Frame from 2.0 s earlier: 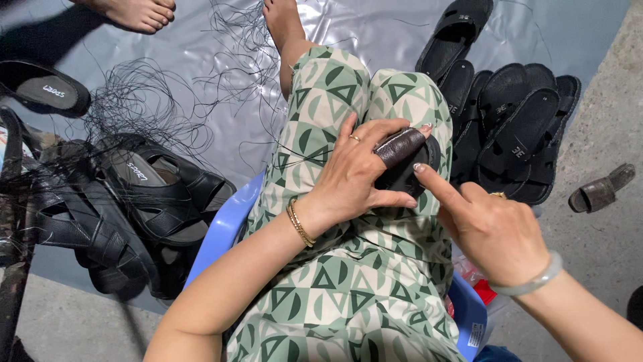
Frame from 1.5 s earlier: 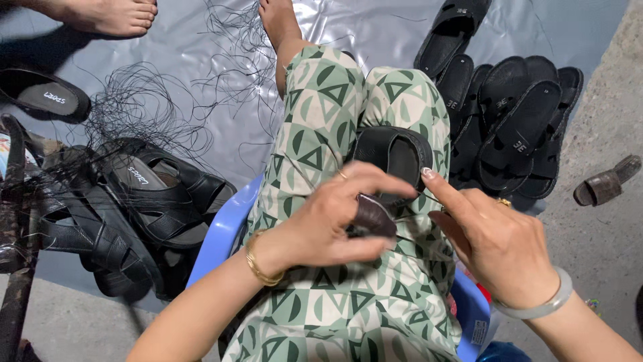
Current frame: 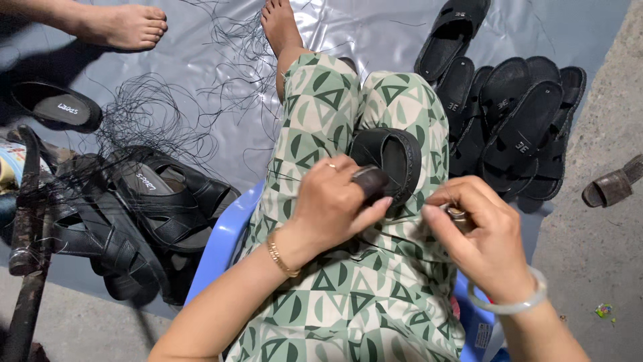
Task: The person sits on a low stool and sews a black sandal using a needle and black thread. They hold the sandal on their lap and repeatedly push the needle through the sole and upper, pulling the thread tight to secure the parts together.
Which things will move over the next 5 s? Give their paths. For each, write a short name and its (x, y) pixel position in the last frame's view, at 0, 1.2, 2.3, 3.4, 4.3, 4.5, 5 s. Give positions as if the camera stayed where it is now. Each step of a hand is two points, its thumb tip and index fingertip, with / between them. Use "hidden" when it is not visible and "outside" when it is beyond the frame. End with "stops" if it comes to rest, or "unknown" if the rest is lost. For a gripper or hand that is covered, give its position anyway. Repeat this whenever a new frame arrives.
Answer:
black leather sandal: (390, 163) (390, 163) (382, 161) (394, 166) (390, 154) (392, 158) (383, 146)
wooden-handled sewing awl: (457, 213) (481, 185) (463, 195) hidden hidden (463, 184) (462, 196)
black sewing thread: (414, 211) (432, 183) (371, 183) (287, 141) (391, 182) (382, 215) (431, 192)
left hand: (386, 193)/(355, 198) (334, 118)/(345, 128) (380, 189)/(363, 124) (405, 199)/(394, 144) (391, 193)/(397, 152) (389, 195)/(399, 138) (394, 178)/(413, 153)
right hand: (426, 214)/(434, 205) (468, 179)/(458, 194) (451, 215)/(420, 176) (451, 197)/(411, 163) (433, 192)/(416, 167) (465, 212)/(423, 169) (487, 245)/(472, 224)

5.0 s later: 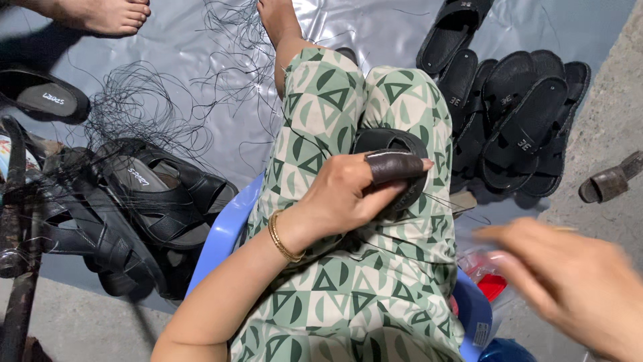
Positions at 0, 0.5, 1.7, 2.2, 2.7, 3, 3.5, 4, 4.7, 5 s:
black leather sandal: (392, 156) (390, 167) (390, 167) (390, 167) (390, 167) (396, 170) (398, 168) (393, 160) (403, 168) (404, 160)
wooden-handled sewing awl: (473, 208) (472, 224) (508, 179) (552, 204) (481, 197) (486, 196) hidden hidden hidden (551, 226)
black sewing thread: (440, 202) (423, 207) (438, 174) (399, 180) (363, 186) (387, 187) (387, 187) (400, 187) (400, 226) (462, 196)
left hand: (402, 187)/(424, 164) (392, 186)/(364, 187) (306, 113)/(325, 131) (425, 206)/(434, 165) (337, 155)/(317, 112) (414, 207)/(404, 132) (417, 202)/(415, 134) (390, 229)/(382, 212) (408, 202)/(428, 150) (415, 186)/(436, 159)
right hand: (497, 259)/(481, 236) (442, 214)/(439, 214) (480, 169)/(477, 187) (513, 190)/(506, 200) (473, 217)/(434, 174) (476, 216)/(434, 174) (467, 201)/(416, 164) (449, 202)/(431, 168) (476, 213)/(435, 166) (547, 242)/(513, 187)

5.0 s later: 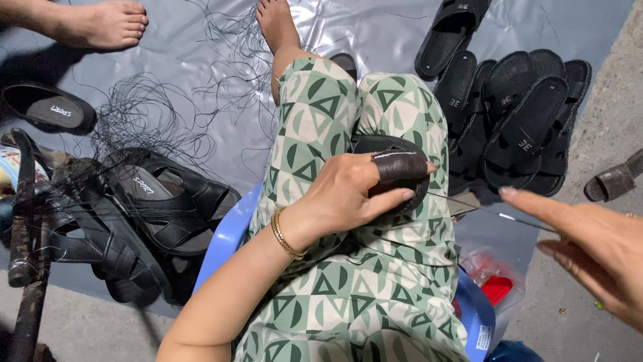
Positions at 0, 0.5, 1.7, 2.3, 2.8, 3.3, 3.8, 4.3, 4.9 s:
black leather sandal: (394, 166) (387, 172) (387, 172) (387, 172) (387, 185) (375, 176) (386, 178) (390, 178) (382, 179)
wooden-handled sewing awl: (543, 228) (475, 204) (488, 177) (502, 196) (447, 242) (456, 237) (465, 233) (439, 222) (438, 224)
black sewing thread: (454, 200) (437, 193) (434, 176) (367, 168) (376, 217) (383, 258) (279, 181) stops
left hand: (407, 191)/(425, 164) (374, 178)/(349, 162) (320, 120)/(306, 121) (362, 150)/(346, 94) (391, 229)/(408, 174) (364, 234)/(368, 229) (388, 225)/(385, 166) (406, 231)/(410, 168) (398, 238)/(383, 182)
right hand: (540, 244)/(504, 190) (442, 222)/(456, 190) (454, 167)/(457, 179) (493, 156)/(475, 149) (427, 244)/(424, 200) (416, 280)/(413, 263) (458, 250)/(428, 214) (468, 250)/(431, 208) (431, 237)/(416, 199)

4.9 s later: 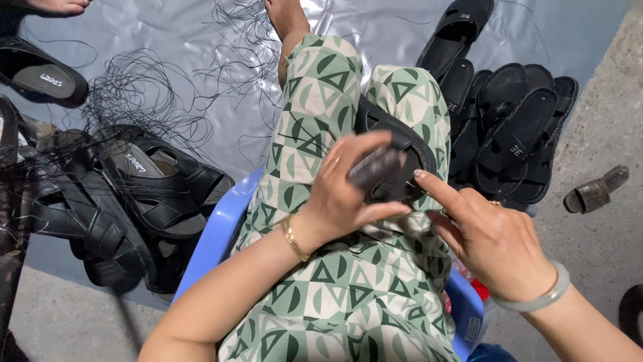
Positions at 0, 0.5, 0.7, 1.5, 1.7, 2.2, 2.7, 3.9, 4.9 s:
black leather sandal: (400, 151) (405, 146) (405, 146) (405, 146) (405, 146) (403, 135) (408, 142) (396, 150) (396, 150)
wooden-handled sewing awl: (447, 202) (447, 203) (458, 213) (501, 250) (472, 216) (459, 228) (457, 242) (478, 208) (505, 157)
black sewing thread: (301, 146) (406, 191) (406, 201) (441, 229) (438, 214) (454, 186) (415, 193) (406, 173) hidden
left hand: (411, 210)/(402, 153) (405, 186)/(410, 174) (404, 197)/(412, 160) (379, 157)/(373, 145) (395, 171)/(376, 161) (438, 176)/(423, 167) (402, 188)/(406, 170) (375, 149)/(369, 146) (408, 203)/(396, 197)
right hand: (438, 216)/(428, 177) (446, 214)/(435, 177) (448, 219)/(436, 183) (480, 249)/(468, 249) (432, 232)/(461, 199) (472, 184)/(461, 201) (459, 207)/(430, 195) (439, 200)/(439, 201) (485, 131)/(470, 132)

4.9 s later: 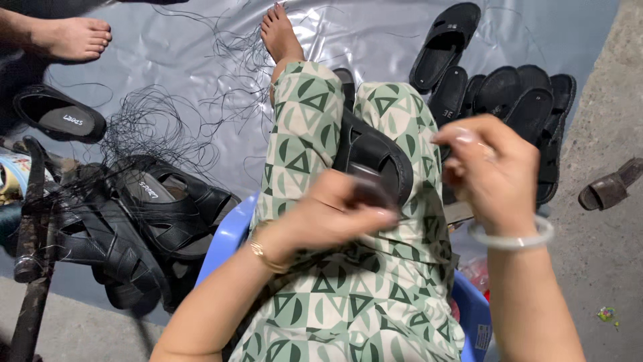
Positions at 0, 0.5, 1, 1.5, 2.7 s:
black leather sandal: (373, 159) (373, 159) (369, 174) (377, 174) (367, 172)
wooden-handled sewing awl: (472, 161) (443, 207) (454, 241) (451, 238) hidden
black sewing thread: hidden hidden (272, 206) hidden (375, 241)
left hand: (383, 211)/(373, 205) (364, 245)/(362, 212) (366, 228)/(357, 170) (398, 232)/(401, 177) (375, 234)/(376, 223)
right hand: (450, 137)/(438, 139) (414, 209)/(415, 171) (449, 253)/(414, 219) (449, 256)/(420, 215) (423, 239)/(410, 208)

